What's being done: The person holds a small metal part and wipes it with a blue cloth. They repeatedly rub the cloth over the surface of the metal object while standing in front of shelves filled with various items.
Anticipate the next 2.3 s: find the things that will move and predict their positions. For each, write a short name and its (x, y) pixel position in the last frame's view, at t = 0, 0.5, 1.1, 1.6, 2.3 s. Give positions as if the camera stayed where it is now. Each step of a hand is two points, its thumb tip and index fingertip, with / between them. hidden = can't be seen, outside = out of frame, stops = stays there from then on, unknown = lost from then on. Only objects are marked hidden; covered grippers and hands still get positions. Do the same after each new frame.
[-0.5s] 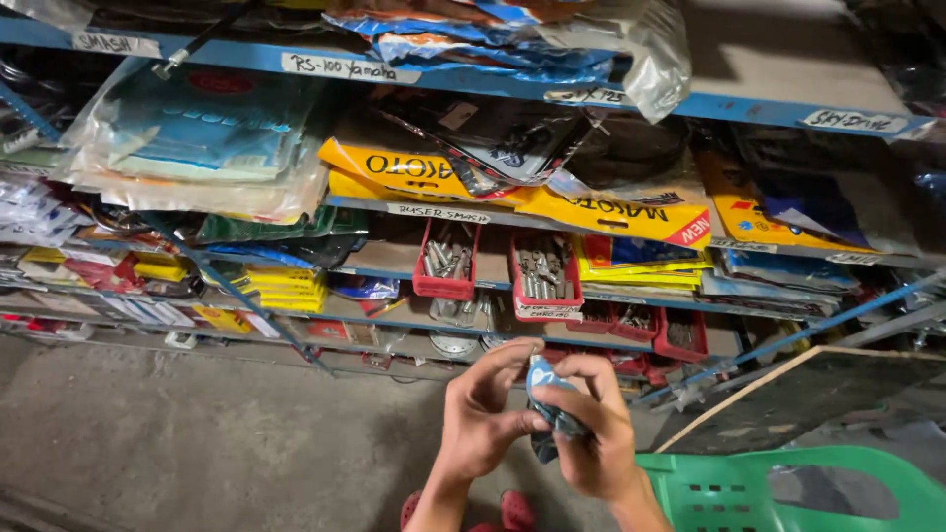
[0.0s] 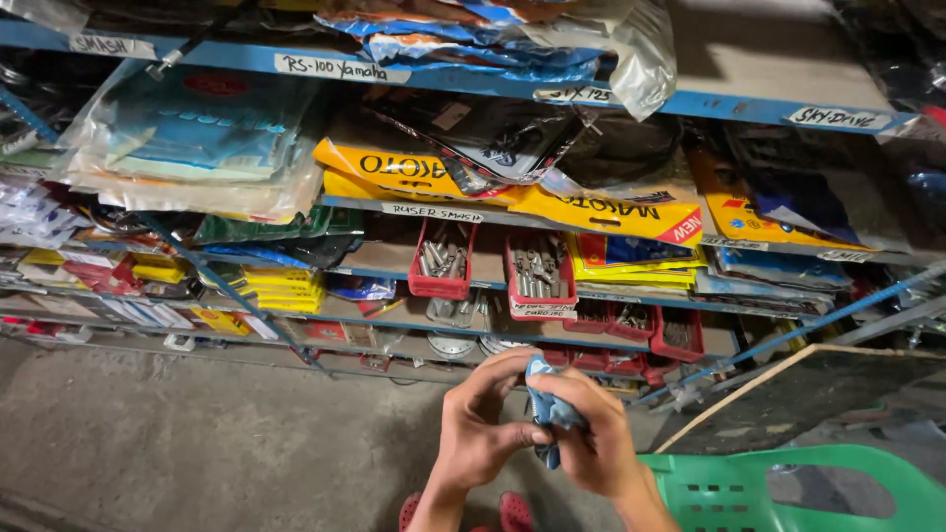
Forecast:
small cylindrical metal part: (534, 390) (518, 387) (517, 385) (519, 381) (497, 376)
blue cloth: (550, 408) (549, 398) (535, 406) (540, 426) (517, 429)
left hand: (551, 443)/(537, 364) (526, 434)/(520, 361) (530, 434)/(519, 354) (536, 424)/(515, 348) (510, 420)/(495, 345)
right hand: (542, 422)/(534, 387) (559, 418)/(542, 357) (524, 418)/(521, 379) (536, 429)/(522, 396) (522, 432)/(503, 393)

